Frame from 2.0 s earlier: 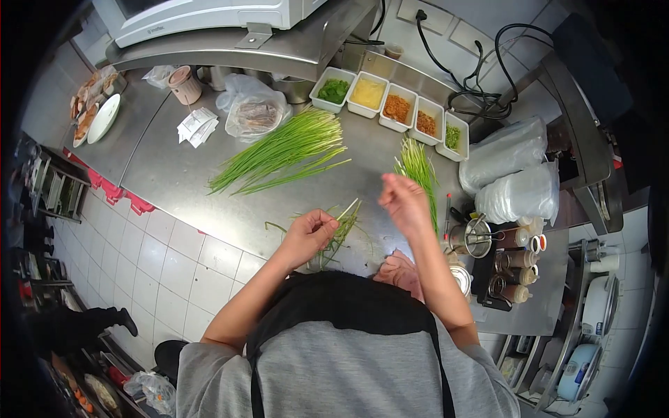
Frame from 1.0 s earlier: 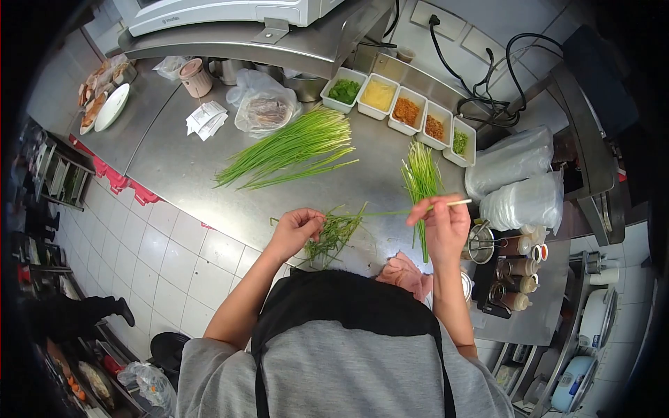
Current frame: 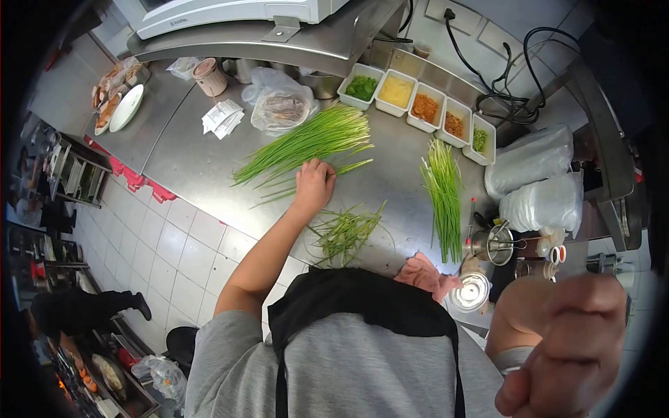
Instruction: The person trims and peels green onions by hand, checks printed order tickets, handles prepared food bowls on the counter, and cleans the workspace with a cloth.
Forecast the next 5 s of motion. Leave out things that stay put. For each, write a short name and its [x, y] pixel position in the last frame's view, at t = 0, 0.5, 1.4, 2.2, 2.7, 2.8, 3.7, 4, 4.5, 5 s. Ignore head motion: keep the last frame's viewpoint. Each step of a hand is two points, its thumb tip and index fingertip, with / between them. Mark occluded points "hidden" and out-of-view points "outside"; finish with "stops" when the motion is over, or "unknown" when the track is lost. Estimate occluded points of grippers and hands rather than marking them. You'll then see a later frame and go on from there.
green onion stalk: [305, 185] [300, 182] [367, 180] [370, 201] [380, 208] [391, 206] [387, 217] [393, 228] [390, 236] [459, 228]
left hand: [332, 178]/[330, 174] [321, 168]/[318, 166] [362, 187]/[359, 160] [359, 198]/[362, 188] [367, 212]/[366, 212] [364, 218]/[363, 218] [364, 192]/[369, 195] [358, 189]/[359, 189] [371, 209]/[369, 208] [314, 209]/[307, 212]
right hand: [494, 382]/[518, 390] [529, 390]/outside [375, 172]/[378, 184] [381, 192]/[379, 195] [392, 197]/[392, 202] [414, 190]/[412, 195] [390, 225]/[384, 230] [392, 231]/[388, 234] [389, 242]/[393, 246] [456, 224]/[457, 227]

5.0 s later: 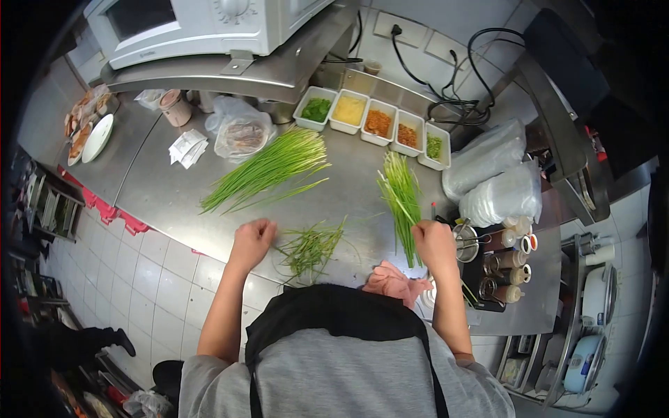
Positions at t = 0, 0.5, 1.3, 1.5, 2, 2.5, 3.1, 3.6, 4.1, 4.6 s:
green onion stalk: [416, 230] [358, 230] [368, 213] [373, 213] [381, 216] [370, 221] [397, 212] [429, 201] hidden hidden
left hand: [278, 229]/[272, 232] [342, 213]/[345, 207] [344, 220]/[358, 224] [337, 230]/[348, 231] [338, 222]/[344, 213] [341, 219]/[345, 219] [324, 237]/[334, 237] [315, 231]/[317, 232] [331, 226]/[329, 226] [323, 234]/[323, 235]
right hand: [414, 227]/[416, 230] [363, 235]/[356, 244] [392, 192]/[385, 186] [411, 187]/[405, 179] [403, 201]/[402, 197] [388, 211]/[387, 211] [444, 197]/[442, 193] [436, 185]/[431, 177] [374, 225]/[374, 223] [382, 207]/[379, 201]

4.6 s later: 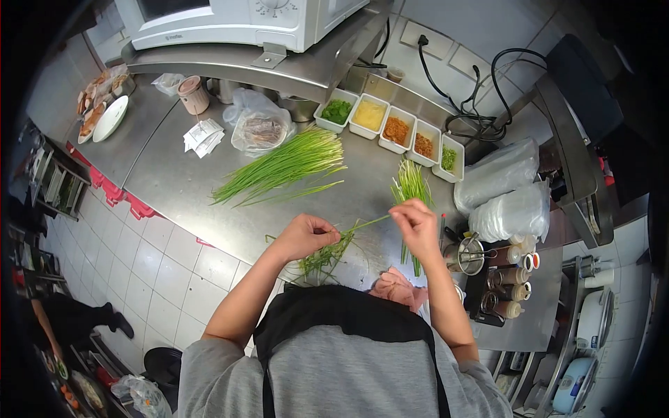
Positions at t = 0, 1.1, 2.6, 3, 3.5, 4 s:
green onion stalk: [299, 193] [299, 193] [328, 201] [370, 215] [380, 252] [398, 251]
thin green onion leaf: [364, 225] [354, 239] hidden hidden hidden hidden
left hand: [338, 236]/[337, 237] [345, 241]/[344, 240] [332, 200]/[331, 202] [359, 206]/[363, 201] [321, 172]/[327, 177] [344, 206]/[340, 203]
right hand: [397, 214]/[395, 208] [376, 239]/[376, 224] [353, 219]/[350, 209] [369, 208]/[364, 212] [369, 238]/[366, 246] [386, 237]/[393, 253]

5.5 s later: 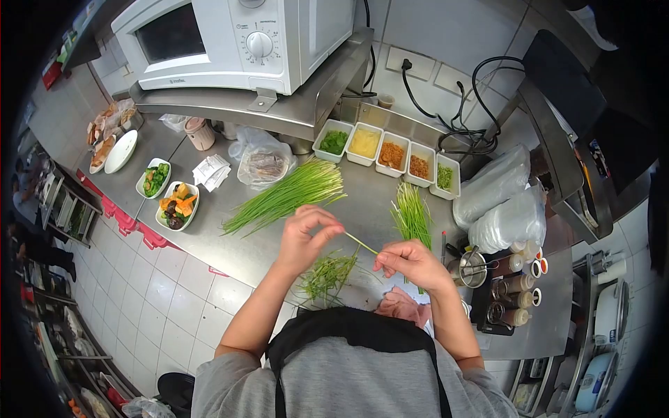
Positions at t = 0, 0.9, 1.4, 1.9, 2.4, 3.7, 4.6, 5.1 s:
green onion stalk: [383, 258] [376, 244] [384, 240] [379, 243] [380, 244] [382, 238] hidden hidden
left hand: [340, 228]/[336, 229] [362, 249]/[371, 247] [347, 256]/[353, 254] [339, 260]/[340, 263] [373, 257]/[378, 266] [359, 268]/[361, 277] [319, 268]/[329, 254] [313, 251]/[317, 236]
right hand: [380, 258]/[378, 269] [395, 228]/[390, 230] [411, 231]/[407, 226] [399, 231]/[391, 230] [395, 224]/[390, 225] [404, 206]/[394, 214] [402, 239]/[419, 221] [394, 298]/[394, 291]

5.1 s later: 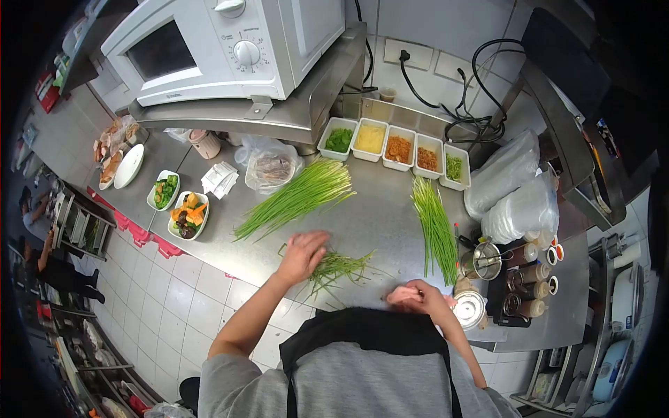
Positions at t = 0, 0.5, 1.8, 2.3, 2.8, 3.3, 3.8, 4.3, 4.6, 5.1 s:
pink cloth: [408, 298] [433, 292] [445, 258] [417, 230] [412, 242] [410, 242] [416, 237] [423, 231] [447, 213] [403, 233]
green onion stalk: hidden hidden [293, 183] [379, 222] [384, 231] [385, 227] [385, 225] [383, 221] [381, 226] [379, 209]
left hand: [324, 252]/[327, 237] [320, 189]/[318, 187] [311, 172]/[313, 173] [383, 224]/[384, 224] [385, 233]/[386, 234] [387, 232]/[388, 232] [385, 230]/[386, 231] [380, 228]/[381, 229] [378, 234]/[380, 233] [375, 215]/[379, 210]
right hand: [407, 295]/[407, 287] [427, 293]/[424, 282] [414, 263]/[423, 254] [414, 207]/[406, 199] [401, 221]/[399, 219] [400, 221]/[398, 215] [408, 213]/[402, 214] [422, 213]/[411, 214] [441, 199]/[429, 200] [389, 221]/[384, 220]

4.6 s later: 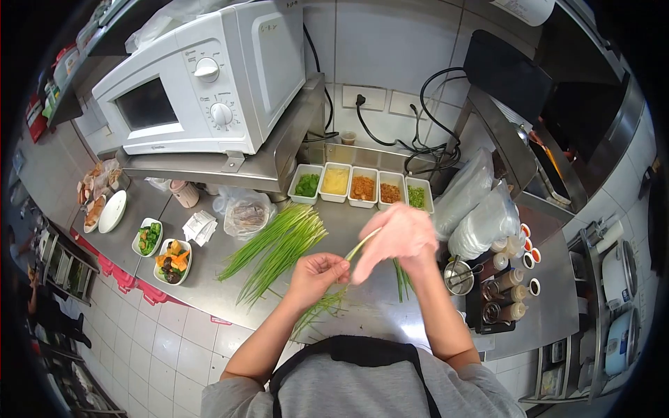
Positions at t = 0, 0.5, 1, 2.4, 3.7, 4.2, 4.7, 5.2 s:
pink cloth: [397, 237] [367, 262] [398, 319] [393, 312] stops
green onion stalk: [347, 258] [344, 243] [338, 232] [358, 269] [377, 257] [381, 257] [370, 253] [403, 262]
left hand: [344, 265]/[347, 264] [341, 249]/[344, 244] [335, 225]/[339, 224] [357, 274]/[362, 267] [302, 256]/[319, 229] [352, 285]/[359, 247] [355, 252]/[354, 251] [312, 278]/[309, 274]
right hand: [395, 227]/[386, 229] [355, 253]/[351, 253] [403, 318]/[409, 312] [366, 252]/[363, 248] [390, 225]/[390, 228] [390, 224]/[388, 221] [368, 249]/[365, 240] [393, 257]/[387, 255]

